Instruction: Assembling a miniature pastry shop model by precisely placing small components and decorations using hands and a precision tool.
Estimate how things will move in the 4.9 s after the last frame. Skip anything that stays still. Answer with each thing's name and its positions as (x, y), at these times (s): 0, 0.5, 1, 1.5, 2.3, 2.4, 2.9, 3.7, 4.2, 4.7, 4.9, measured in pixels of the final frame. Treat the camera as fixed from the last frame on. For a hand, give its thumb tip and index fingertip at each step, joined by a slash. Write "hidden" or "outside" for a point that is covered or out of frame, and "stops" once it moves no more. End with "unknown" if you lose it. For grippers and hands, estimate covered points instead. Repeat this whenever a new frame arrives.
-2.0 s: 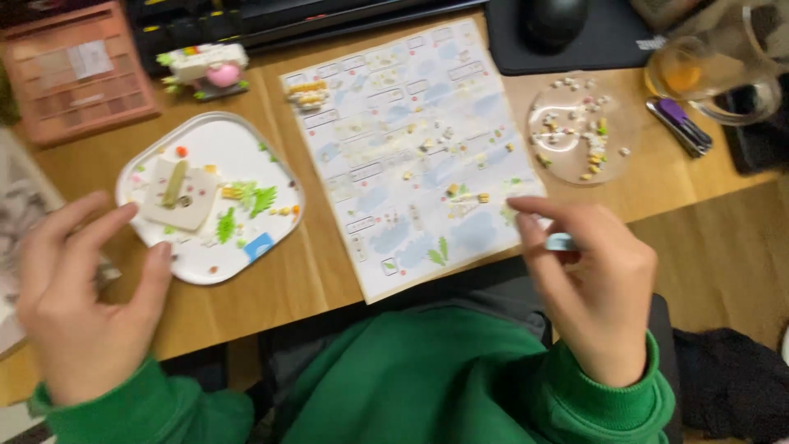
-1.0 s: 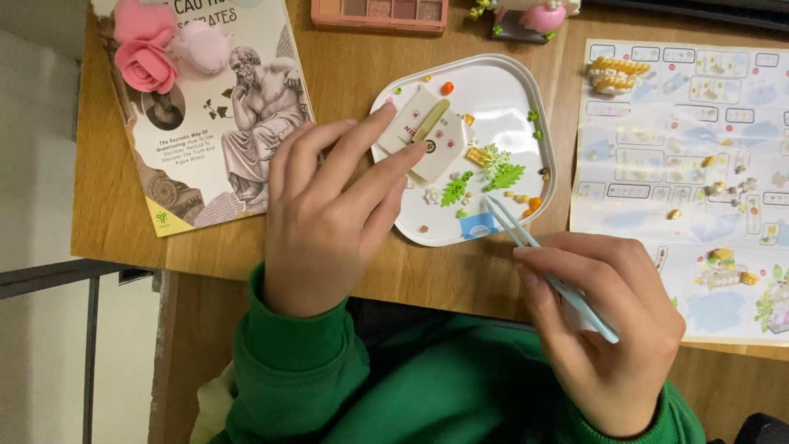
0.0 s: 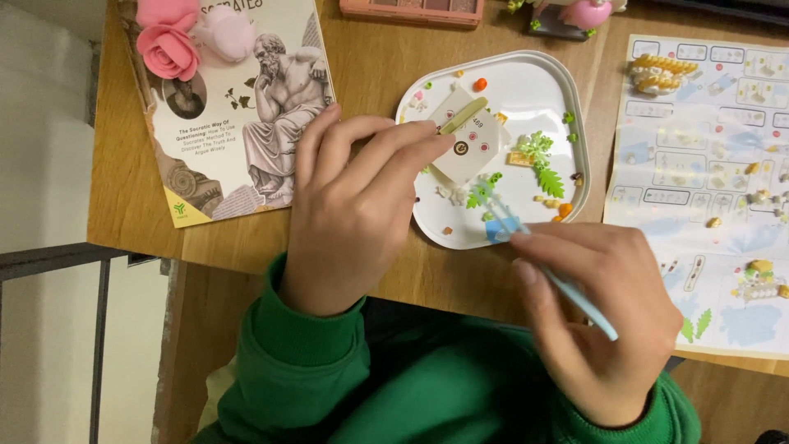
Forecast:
light blue tweezers: (549, 265) (505, 269) (547, 239) (548, 217) (563, 323) (545, 319) (538, 311) (550, 304) (664, 344) (743, 357) (733, 349)
small white sticker sheet with yellow back: (464, 136) (464, 133) (493, 112) (496, 105) (511, 208) (487, 210) (376, 148) (377, 102) (369, 98) stops
olive green brick separator tool: (462, 117) (475, 116) (479, 94) (484, 91) (543, 75) stops
green leaf piece: (549, 181) (549, 181) (549, 181) (549, 181) (549, 181) (549, 181) (549, 181) (528, 193) stops
left hand: (406, 155)/(444, 142) (372, 151)/(407, 105) (403, 155)/(419, 123) (403, 169)/(423, 165) (368, 189)/(398, 145) (378, 181)/(418, 152) (370, 157)/(369, 150) (322, 158)/(358, 109) (372, 191)/(320, 180) (420, 252)/(388, 189) (382, 166)/(385, 193)
right hand: (527, 257)/(523, 240) (496, 272)/(481, 254) (540, 243)/(521, 229) (543, 214)/(532, 195) (555, 339)/(552, 314) (536, 342)/(527, 314) (529, 324)/(524, 304) (544, 306)/(535, 281) (639, 316)/(668, 350) (675, 334)/(750, 324) (657, 323)/(732, 314)

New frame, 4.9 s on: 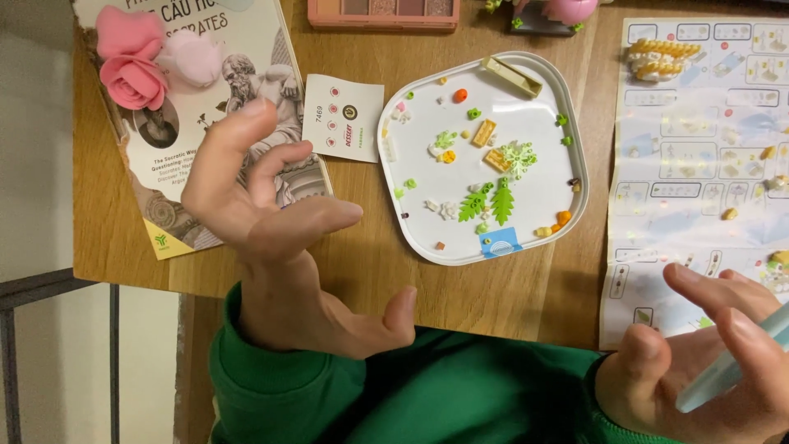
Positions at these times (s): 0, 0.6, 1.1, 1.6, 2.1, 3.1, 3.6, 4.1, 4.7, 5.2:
light blue tweezers: (740, 360) (741, 323) outside (719, 221) (645, 214) (647, 220) (523, 131) (504, 124) outside outside
small white sticker sheet with yellow back: (343, 118) (343, 118) (343, 118) (343, 118) (343, 118) (343, 118) (343, 118) (343, 118) (343, 118) (386, 127)
left hand: (354, 186)/(355, 215) (460, 269)/(409, 162) (474, 257)/(470, 271) (417, 277)/(435, 280) (420, 178)/(410, 125) (409, 174)/(401, 153) (391, 181)/(388, 167) (380, 172)/(383, 156) (352, 163)/(344, 140) (346, 154)/(336, 124)
right hand: (656, 333)/(736, 320) (656, 321)/(710, 317) outside (715, 273)/(688, 205) (653, 236)/(642, 185) (627, 230)/(616, 194) (505, 144)/(500, 112) (487, 135)/(487, 101) outside outside

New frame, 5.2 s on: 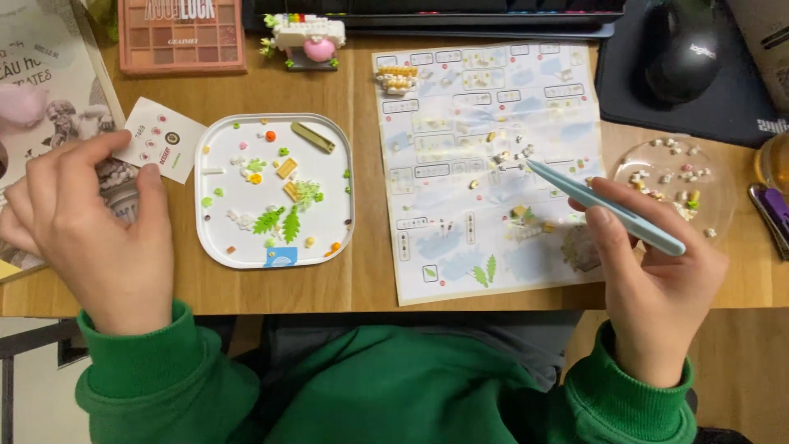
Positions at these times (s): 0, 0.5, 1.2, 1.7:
light blue tweezers: (604, 206) (755, 235) (725, 202) (730, 203)
small white sticker sheet with yellow back: (162, 139) (187, 167) (254, 214) (263, 215)
left hand: (147, 168)/(123, 142) (172, 192)/(176, 202) (248, 241)/(267, 243) (300, 261)/(273, 246)
right hand: (592, 205)/(601, 184) (745, 240)/(761, 215) (690, 231)/(717, 192) (651, 234)/(729, 195)

